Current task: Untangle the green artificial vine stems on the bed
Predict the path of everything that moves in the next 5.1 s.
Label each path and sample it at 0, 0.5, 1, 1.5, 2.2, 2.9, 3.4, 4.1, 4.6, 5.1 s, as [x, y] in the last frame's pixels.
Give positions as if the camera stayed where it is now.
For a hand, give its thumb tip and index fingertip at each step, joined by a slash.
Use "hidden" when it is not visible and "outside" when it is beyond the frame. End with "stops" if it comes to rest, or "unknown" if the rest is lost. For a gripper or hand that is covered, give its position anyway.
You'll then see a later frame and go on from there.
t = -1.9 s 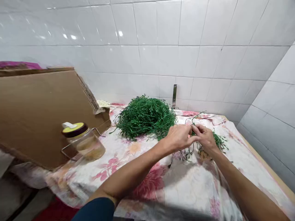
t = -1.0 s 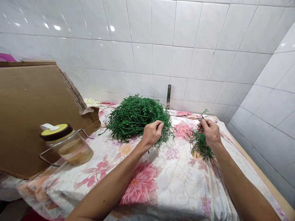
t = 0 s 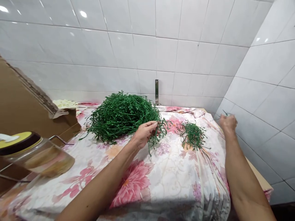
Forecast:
small tangled bunch of green vine stems: [156, 132] [166, 138] [167, 141] [160, 143] [165, 145] [164, 148] [167, 152] [163, 149] [165, 154] [160, 150]
left hand: [160, 124]/[160, 124] [168, 133]/[168, 129] [171, 136]/[171, 137] [164, 127]/[162, 130] [168, 132]/[164, 136] [166, 132]/[164, 135] [171, 140]/[167, 142] [166, 138]/[163, 141] [173, 140]/[168, 142] [168, 137]/[166, 138]

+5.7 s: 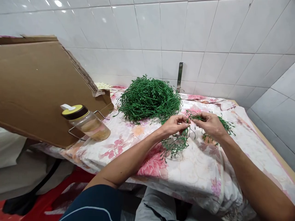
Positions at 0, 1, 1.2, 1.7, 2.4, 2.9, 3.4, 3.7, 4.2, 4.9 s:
small tangled bunch of green vine stems: [179, 139] [183, 138] [184, 136] [185, 132] [194, 123] [191, 123] [185, 128] [186, 131] [184, 130] [187, 131]
left hand: [193, 127]/[190, 124] [191, 125]/[187, 124] [191, 123]/[187, 122] [187, 118]/[185, 118] [190, 133]/[191, 131] [193, 124]/[189, 126] [191, 120]/[186, 123] [191, 121]/[187, 123] [190, 121]/[185, 124] [192, 125]/[187, 127]
right hand: [192, 120]/[192, 120] [197, 112]/[196, 117] [197, 113]/[195, 115] [195, 115]/[198, 118] [202, 108]/[205, 114] [202, 109]/[202, 108] [192, 119]/[191, 119] [191, 122]/[192, 122] [193, 124]/[194, 124] [194, 119]/[191, 118]

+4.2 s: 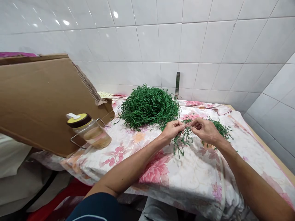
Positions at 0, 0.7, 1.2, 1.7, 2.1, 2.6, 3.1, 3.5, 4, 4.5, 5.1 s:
right hand: [192, 128]/[193, 128] [192, 123]/[189, 123] [190, 126]/[187, 126] [192, 125]/[190, 124] [192, 125]/[189, 126] [194, 125]/[191, 126] [192, 125]/[189, 125] [193, 125]/[191, 124] [197, 122]/[194, 122] [194, 127]/[193, 127] [193, 131]/[193, 134]

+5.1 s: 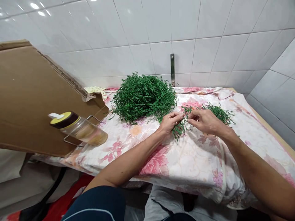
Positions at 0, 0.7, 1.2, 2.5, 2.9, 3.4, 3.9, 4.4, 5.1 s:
small tangled bunch of green vine stems: [183, 123] [186, 130] [185, 128] [182, 126] [184, 125] [186, 123] [184, 123] [188, 128] [185, 126]
left hand: [186, 116]/[183, 118] [191, 123]/[186, 124] [190, 119]/[184, 125] [185, 115]/[183, 118] [186, 116]/[183, 118] [187, 118]/[183, 115] [183, 113]/[181, 116] [189, 120]/[185, 123] [187, 117]/[184, 119]
right hand: [191, 120]/[191, 123] [190, 117]/[188, 119] [192, 115]/[191, 115] [186, 121]/[189, 122] [192, 115]/[191, 114] [193, 113]/[191, 111] [190, 120]/[190, 121] [191, 114]/[190, 113] [192, 118]/[190, 121]

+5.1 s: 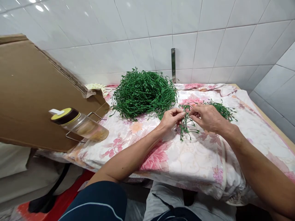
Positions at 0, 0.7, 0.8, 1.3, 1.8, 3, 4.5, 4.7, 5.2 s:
small tangled bunch of green vine stems: [186, 123] [188, 118] [189, 117] [190, 118] [184, 117] [184, 116] [186, 110] stops
left hand: [188, 113]/[184, 116] [190, 119]/[188, 115] [190, 120]/[188, 115] [189, 117]/[186, 119] [185, 113]/[182, 117] [188, 116]/[185, 115] [193, 117]/[187, 120] [193, 119]/[187, 120] [193, 121]/[188, 122]
right hand: [192, 115]/[191, 117] [195, 107]/[195, 110] [196, 105]/[195, 108] [198, 102]/[195, 103] [186, 115]/[188, 115] [189, 114]/[189, 115] [189, 118]/[191, 118] [190, 118]/[190, 118] [191, 120]/[189, 119]

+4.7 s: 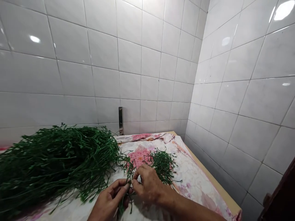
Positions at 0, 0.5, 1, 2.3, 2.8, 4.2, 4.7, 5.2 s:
small tangled bunch of green vine stems: [128, 179] [127, 176] [128, 186] [127, 185] [127, 185] [128, 187] stops
left hand: [134, 185]/[130, 188] [134, 188]/[131, 191] [131, 183]/[130, 193] [128, 182]/[128, 191] [129, 183]/[128, 192] [129, 182]/[128, 191] [130, 180]/[129, 189] [131, 184]/[130, 190]

